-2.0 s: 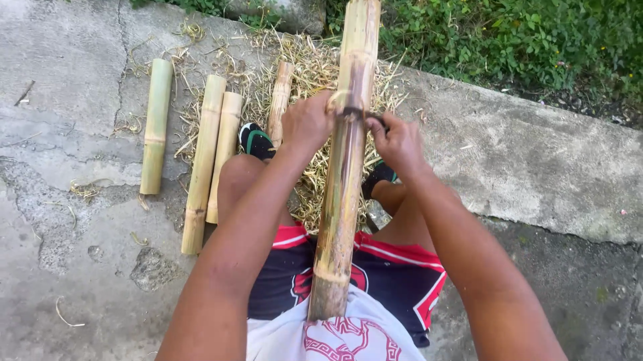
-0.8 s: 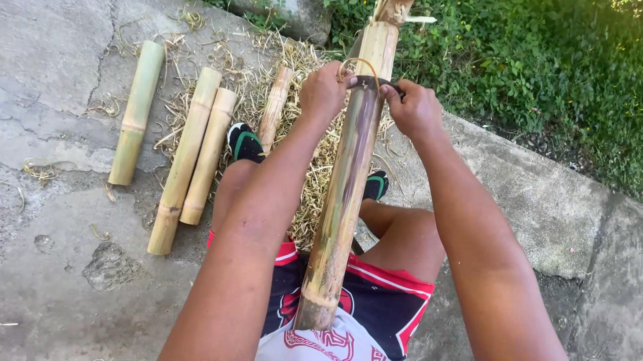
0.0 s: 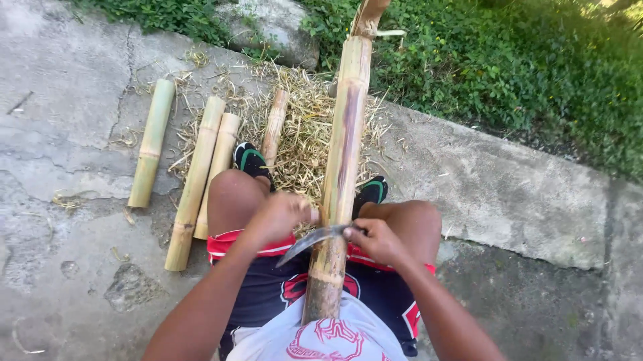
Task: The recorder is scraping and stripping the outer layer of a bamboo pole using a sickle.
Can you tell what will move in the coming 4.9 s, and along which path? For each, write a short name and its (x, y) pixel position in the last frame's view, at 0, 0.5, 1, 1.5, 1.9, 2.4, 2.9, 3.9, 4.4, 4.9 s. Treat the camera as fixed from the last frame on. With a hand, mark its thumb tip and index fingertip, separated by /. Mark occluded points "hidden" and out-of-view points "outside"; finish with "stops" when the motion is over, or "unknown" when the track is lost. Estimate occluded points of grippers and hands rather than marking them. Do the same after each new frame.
curved sickle with dark handle: (321, 235) (360, 135) (374, 47) (374, 42) (375, 58) (370, 93) (349, 199) (365, 105) (363, 108) (352, 182)
left hand: (311, 216)/(307, 218) (339, 109)/(331, 97) (354, 30)/(344, 41) (354, 32)/(344, 39) (356, 46)/(345, 52) (348, 84)/(344, 88) (331, 193)/(322, 200) (344, 98)/(340, 97) (342, 98)/(332, 105) (330, 175)/(320, 182)
right hand: (347, 228)/(354, 237) (375, 141)/(377, 158) (377, 52)/(381, 68) (380, 44)/(386, 57) (379, 60)/(385, 74) (375, 101)/(379, 110) (359, 207)/(365, 216) (375, 112)/(382, 122) (371, 112)/(381, 122) (364, 190)/(376, 199)

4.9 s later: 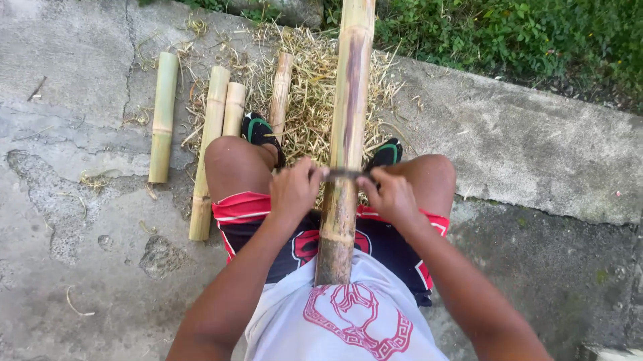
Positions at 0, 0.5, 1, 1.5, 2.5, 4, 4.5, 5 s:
curved sickle with dark handle: (348, 173) (400, 161) (391, 142) (368, 70) (368, 12) (368, 5) (367, 41) (345, 160)
long bamboo pole with purple streak: (348, 135) (341, 152) (343, 157) (341, 145) stops
left hand: (324, 169)/(315, 176) (358, 176)/(322, 153) (357, 179)/(341, 156) (350, 81)/(335, 60) (350, 1)/(343, 9) outside (348, 29)/(335, 33) (324, 143)/(311, 153)
right hand: (361, 181)/(375, 189) (415, 184)/(397, 198) (409, 162)/(395, 177) (382, 79)/(384, 99) (378, 15)/(387, 29) (374, 14)/(378, 32) (373, 49)/(375, 66) (357, 160)/(362, 175)

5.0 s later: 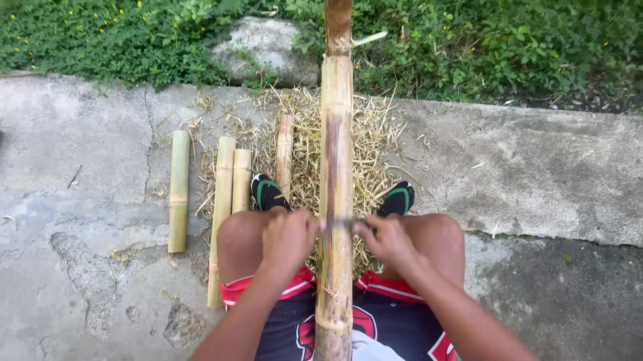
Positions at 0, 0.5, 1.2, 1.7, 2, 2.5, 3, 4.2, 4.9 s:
curved sickle with dark handle: (345, 224) (349, 113) (352, 183) (349, 126) (349, 114) (348, 185) (348, 132) (351, 168) (347, 249)
left hand: (320, 213)/(308, 223) (327, 109)/(318, 115) (327, 178)/(316, 188) (326, 125)/(317, 132) (326, 110)/(316, 116) (321, 187)/(312, 197) (324, 134)/(315, 143) (325, 167)/(314, 176) (323, 246)/(310, 252)
right hand: (358, 220)/(367, 231) (358, 119)/(365, 131) (362, 188)/(372, 200) (358, 133)/(366, 144) (358, 119)/(367, 130) (358, 195)/(368, 204) (357, 139)/(366, 151) (359, 178)/(369, 184) (359, 251)/(370, 258)

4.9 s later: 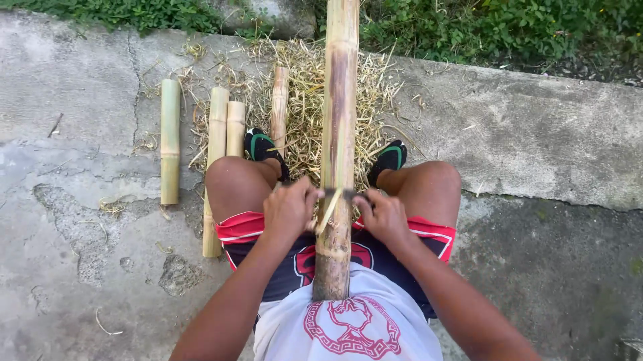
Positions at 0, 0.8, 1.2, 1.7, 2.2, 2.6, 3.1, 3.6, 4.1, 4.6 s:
curved sickle with dark handle: (344, 195) (343, 148) (327, 252) (346, 134) (356, 54) (354, 102) (343, 144) (354, 69) (345, 166) (351, 72)
left hand: (321, 190)/(308, 196) (313, 147)/(306, 152) (310, 252)/(303, 254) (319, 124)/(313, 129) (336, 48)/(318, 59) (334, 93)/(318, 106) (320, 140)/(311, 145) (338, 62)/(326, 60) (327, 159)/(318, 167) (333, 65)/(323, 68)
right hand: (356, 198)/(365, 206) (351, 153)/(363, 158) (350, 237)/(355, 235) (356, 140)/(361, 148) (365, 65)/(364, 77) (364, 111)/(366, 124) (355, 151)/(359, 164) (362, 78)/(362, 91) (360, 167)/(357, 175) (360, 81)/(364, 96)

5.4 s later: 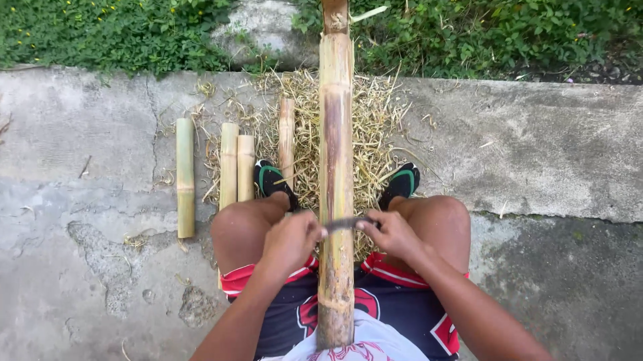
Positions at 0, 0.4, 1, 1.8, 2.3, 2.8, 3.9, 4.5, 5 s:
curved sickle with dark handle: (347, 223) (348, 88) (352, 55) (345, 47) (346, 52) (348, 96) (347, 119) (352, 42) (356, 104)
left hand: (324, 229)/(315, 232) (325, 82)/(317, 92) (322, 39)/(316, 50) (320, 42)/(311, 48) (322, 50)/(311, 56) (329, 91)/(318, 94) (322, 108)/(313, 116) (328, 37)/(318, 40) (333, 98)/(321, 103)
right hand: (359, 224)/(367, 230) (361, 96)/(366, 108) (363, 61)/(367, 73) (354, 52)/(363, 65) (355, 57)/(365, 70) (359, 102)/(362, 114) (358, 122)/(361, 134) (361, 50)/(366, 63) (368, 111)/(371, 124)

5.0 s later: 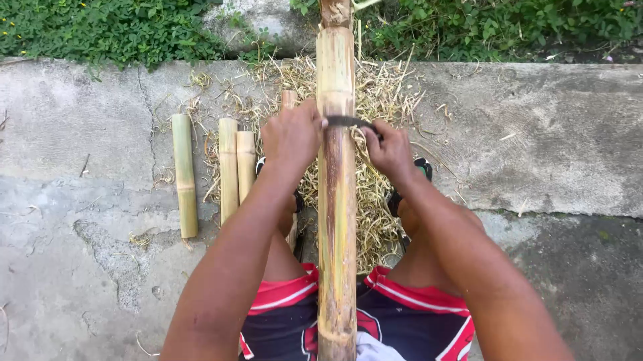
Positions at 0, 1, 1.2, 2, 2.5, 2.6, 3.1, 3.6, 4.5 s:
curved sickle with dark handle: (350, 121) (350, 99) (353, 89) (351, 132) (345, 249) (343, 282) (420, 218) (408, 223) (356, 97)
long bamboo pole with purple streak: (337, 196) (337, 196) (337, 196) (337, 196) (337, 196) (337, 196) (334, 226) (335, 228) (341, 217)
left hand: (323, 119)/(310, 124) (324, 91)/(316, 89) (328, 81)/(316, 77) (323, 128)/(314, 129) (312, 253)/(307, 255) (307, 286)/(303, 287) (338, 256)/(309, 230) (351, 258)/(342, 231) (318, 115)/(310, 94)
right hand: (364, 127)/(367, 140) (360, 109)/(362, 121) (359, 98)/(362, 111) (365, 138)/(366, 150) (366, 245)/(368, 248) (363, 273)/(369, 274) (432, 237)/(409, 249) (424, 243)/(400, 255) (374, 103)/(382, 119)

